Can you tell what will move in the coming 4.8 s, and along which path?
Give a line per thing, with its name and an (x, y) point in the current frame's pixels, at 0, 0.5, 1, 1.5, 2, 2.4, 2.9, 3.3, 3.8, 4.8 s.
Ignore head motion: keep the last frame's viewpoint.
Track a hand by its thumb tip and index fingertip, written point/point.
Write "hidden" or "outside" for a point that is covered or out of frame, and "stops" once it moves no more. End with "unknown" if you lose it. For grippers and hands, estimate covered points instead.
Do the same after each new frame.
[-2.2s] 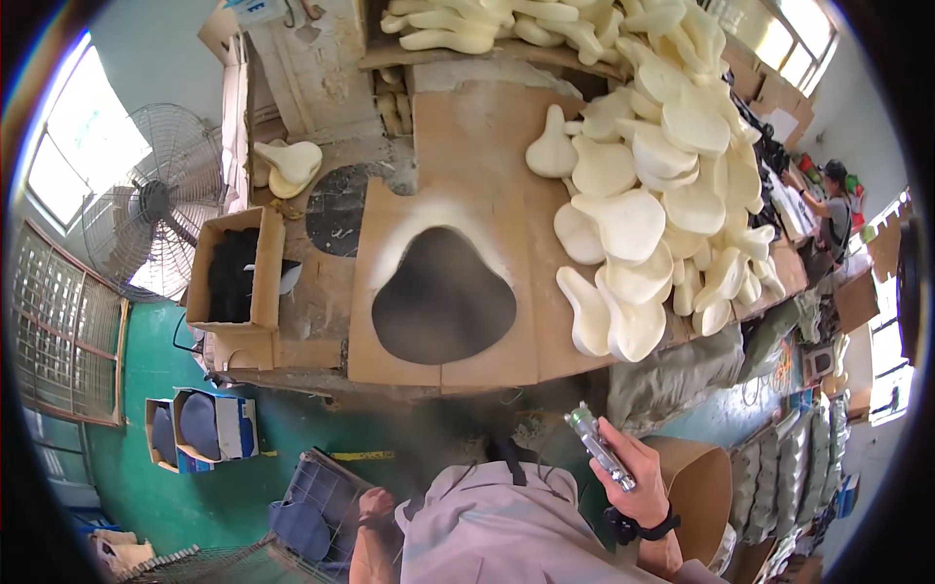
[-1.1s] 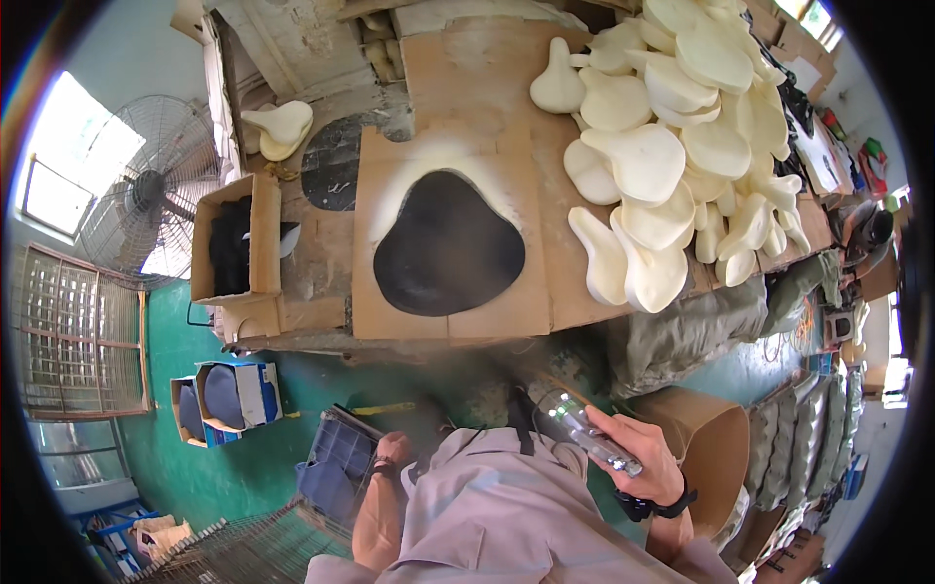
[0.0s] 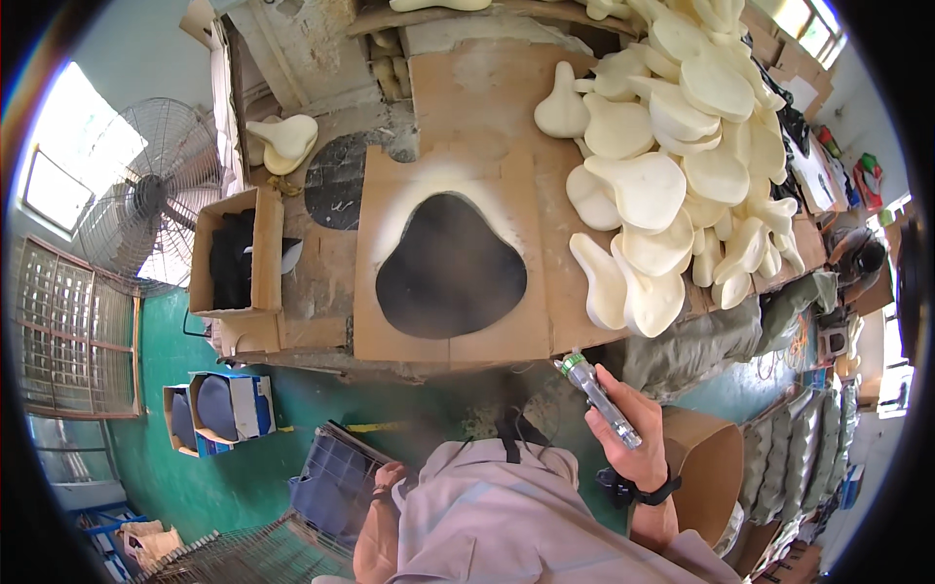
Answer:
metal spray gun: (600, 400) (607, 410) (597, 448) (616, 446) (626, 442) (649, 420) (629, 438) (643, 429) (626, 428) (517, 419)
dark saddle cover: (450, 269) (450, 269) (450, 269) (450, 269) (450, 269) (450, 269) (450, 269) (451, 268) (465, 258) (349, 416)
left hand: (403, 466)/(401, 463) (401, 449)/(402, 448) (404, 453)/(404, 451) (405, 447)/(405, 447) (396, 422)/(396, 419) (396, 343)/(393, 337) (408, 323)/(395, 313) (400, 311)/(399, 312) (409, 259)/(409, 254) (341, 457)/(339, 440)
right hand: (591, 416)/(599, 369) (600, 433)/(605, 383) (599, 462)/(598, 415) (615, 462)/(615, 413) (636, 466)/(629, 408) (648, 444)/(646, 391) (632, 468)/(631, 412) (643, 452)/(649, 399) (617, 446)/(628, 403) (531, 430)/(498, 404)

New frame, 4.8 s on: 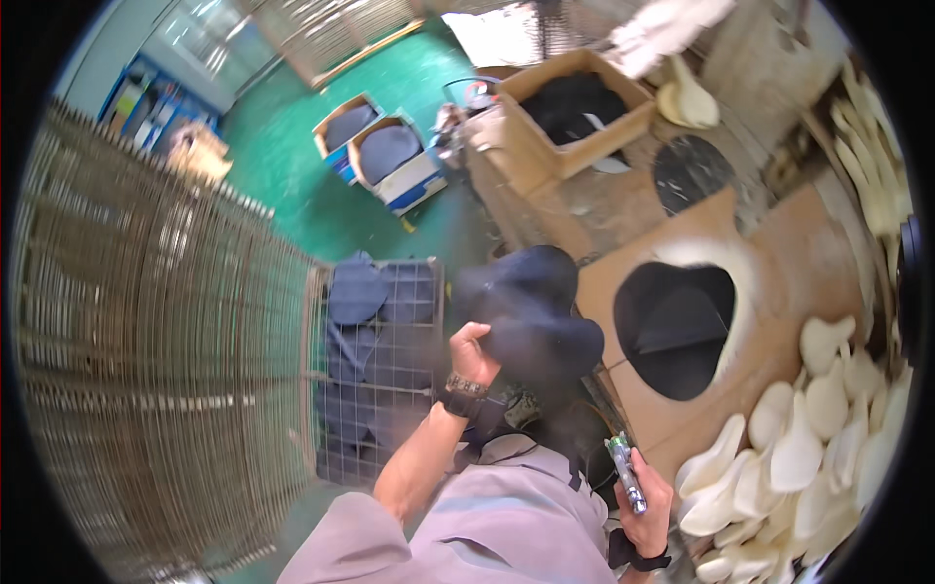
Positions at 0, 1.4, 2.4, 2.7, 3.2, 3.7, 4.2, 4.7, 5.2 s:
metal spray gun: (627, 473) (518, 420) (633, 525) (645, 548) (669, 550) (666, 534) (643, 560) (669, 564) (690, 538)
dark saddle cover: (533, 314) (339, 334) hidden hidden hidden hidden hidden hidden hidden
left hand: (482, 325)/(497, 314) (476, 355)/(477, 352) (646, 353)/(660, 340) (621, 336)/(638, 313) (615, 328)/(627, 300) (482, 346)/(480, 334) (499, 352)/(498, 345) (604, 363)/(625, 347) (601, 361)/(617, 346)
right hand: (620, 488)/(634, 451) (518, 437)/(520, 405) (615, 539)/(651, 521) (621, 562)/(668, 542) (649, 556)/(694, 538) (641, 553)/(692, 518) (623, 569)/(664, 547) (650, 569)/(692, 552) (668, 543)/(712, 524)

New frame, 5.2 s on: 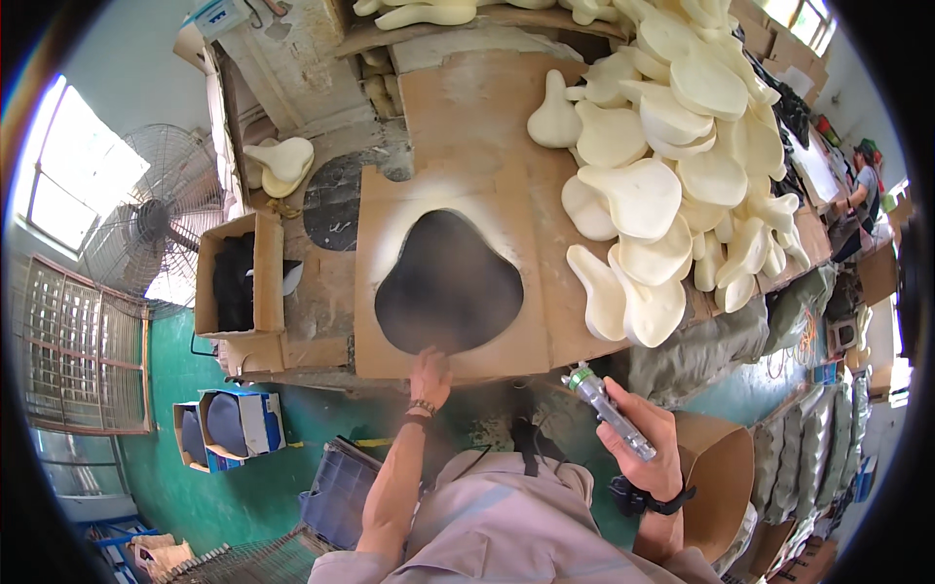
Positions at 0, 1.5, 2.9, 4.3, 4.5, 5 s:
metal spray gun: (609, 412) (628, 440) (600, 441) (480, 304) (483, 300) (496, 286)
dark saddle cover: (447, 285) (447, 285) (453, 283) (413, 133) (358, 140) (317, 431)
left hand: (448, 374)/(441, 355) (418, 441)/(416, 442) (413, 302)/(411, 306) (364, 132)/(372, 115) (290, 178)/(295, 148) (325, 489)/(308, 460)
right hand: (601, 434)/(608, 384) (626, 467)/(624, 417) (600, 459)/(604, 413) (491, 312)/(485, 300) (493, 309)/(485, 296) (503, 301)/(490, 288)

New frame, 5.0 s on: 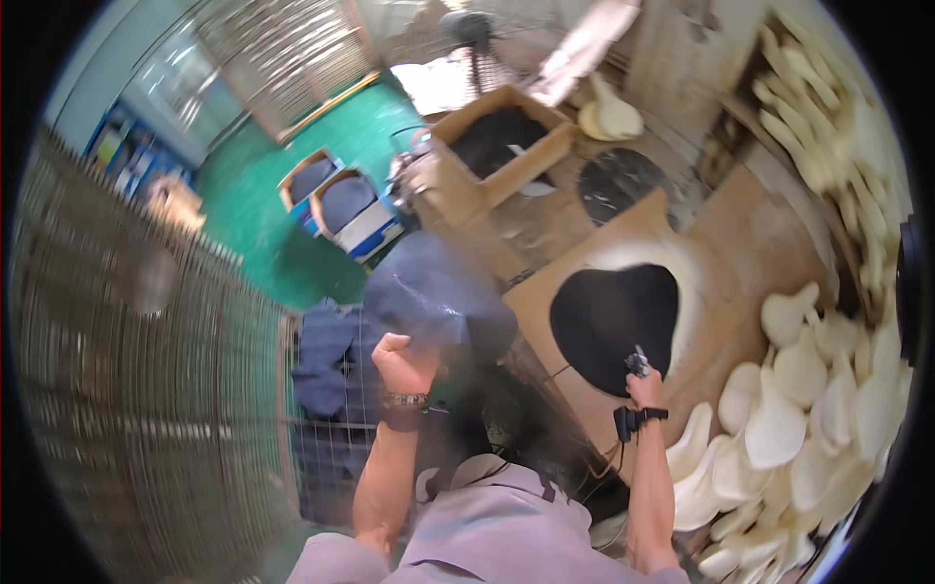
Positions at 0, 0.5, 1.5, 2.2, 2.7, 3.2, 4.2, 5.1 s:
metal spray gun: (637, 364) (564, 433) (458, 430) (606, 526) (626, 537) (589, 543) (645, 531) (628, 538)
dark saddle cover: (435, 299) (346, 417) (301, 445) (301, 445) hidden hidden hidden hidden
left hand: (396, 340)/(413, 309) (342, 431)/(344, 419) (365, 447)/(371, 448) (403, 432)/(406, 427) (430, 379)/(434, 380) (424, 392)/(425, 395) (554, 389)/(575, 376) (433, 393)/(431, 392)
right hand: (630, 378)/(632, 359) (565, 446)/(560, 422) (457, 440)/(455, 417) (589, 536)/(623, 510) (608, 545)/(649, 522) (579, 564)/(614, 520) (624, 539)/(668, 515) (603, 559)/(649, 523)

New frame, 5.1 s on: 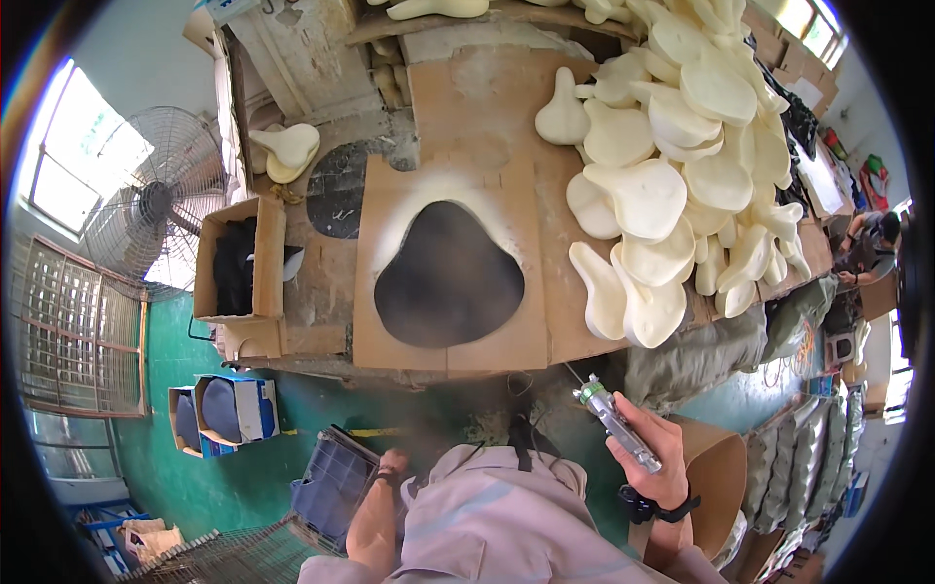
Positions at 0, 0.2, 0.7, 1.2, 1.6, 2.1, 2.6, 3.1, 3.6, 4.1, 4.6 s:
metal spray gun: (618, 425) (601, 453) (622, 427) (596, 452) (634, 436) (532, 392) (475, 319) (475, 317) (488, 316) (490, 367) (481, 427)
dark saddle cover: (449, 277) (449, 277) (449, 277) (449, 277) (449, 277) (461, 273) (461, 240) (407, 123) (336, 260) (340, 510) outside
left hand: (408, 456)/(407, 456) (412, 467)/(409, 464) (415, 440)/(413, 434) (408, 423)/(404, 417) (407, 331)/(398, 326) (407, 296)/(404, 296) (409, 217)/(406, 216) (341, 112)/(343, 107) (261, 341)/(254, 312) (360, 535)/(352, 516) outside
right hand: (621, 455)/(618, 401) (619, 471)/(602, 422) (619, 454)/(617, 404) (610, 464)/(602, 415) (634, 459)/(633, 409) (538, 408)/(528, 371) (487, 329)/(481, 320) (489, 325)/(481, 316) (494, 326)/(486, 316) (498, 377)/(478, 358) (493, 435)/(475, 425)

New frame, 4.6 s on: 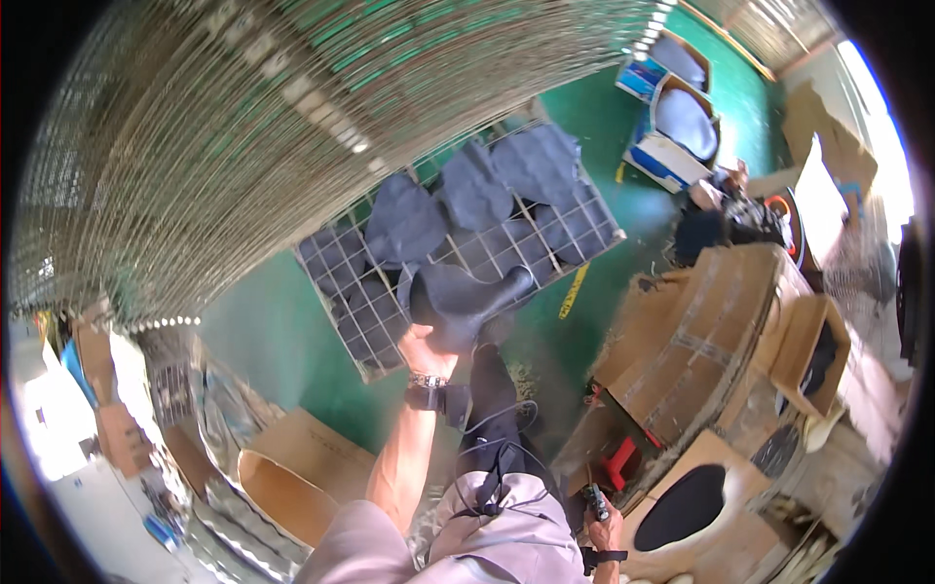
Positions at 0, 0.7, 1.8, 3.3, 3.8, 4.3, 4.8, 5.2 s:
metal spray gun: (598, 504) (585, 439) (594, 575) outside outside outside outside outside
dark saddle cover: (460, 299) (306, 275) (361, 309) hidden hidden hidden hidden hidden
left hand: (424, 323)/(436, 317) (298, 302)/(299, 295) (488, 374)/(487, 374) (556, 367)/(558, 355) (587, 383)/(587, 373) (557, 364)/(557, 351) (572, 374)/(578, 366) (571, 371)/(573, 363)
right hand: (588, 514)/(598, 494) (580, 445)/(578, 426) (579, 579)/(608, 568) outside outside outside outside outside

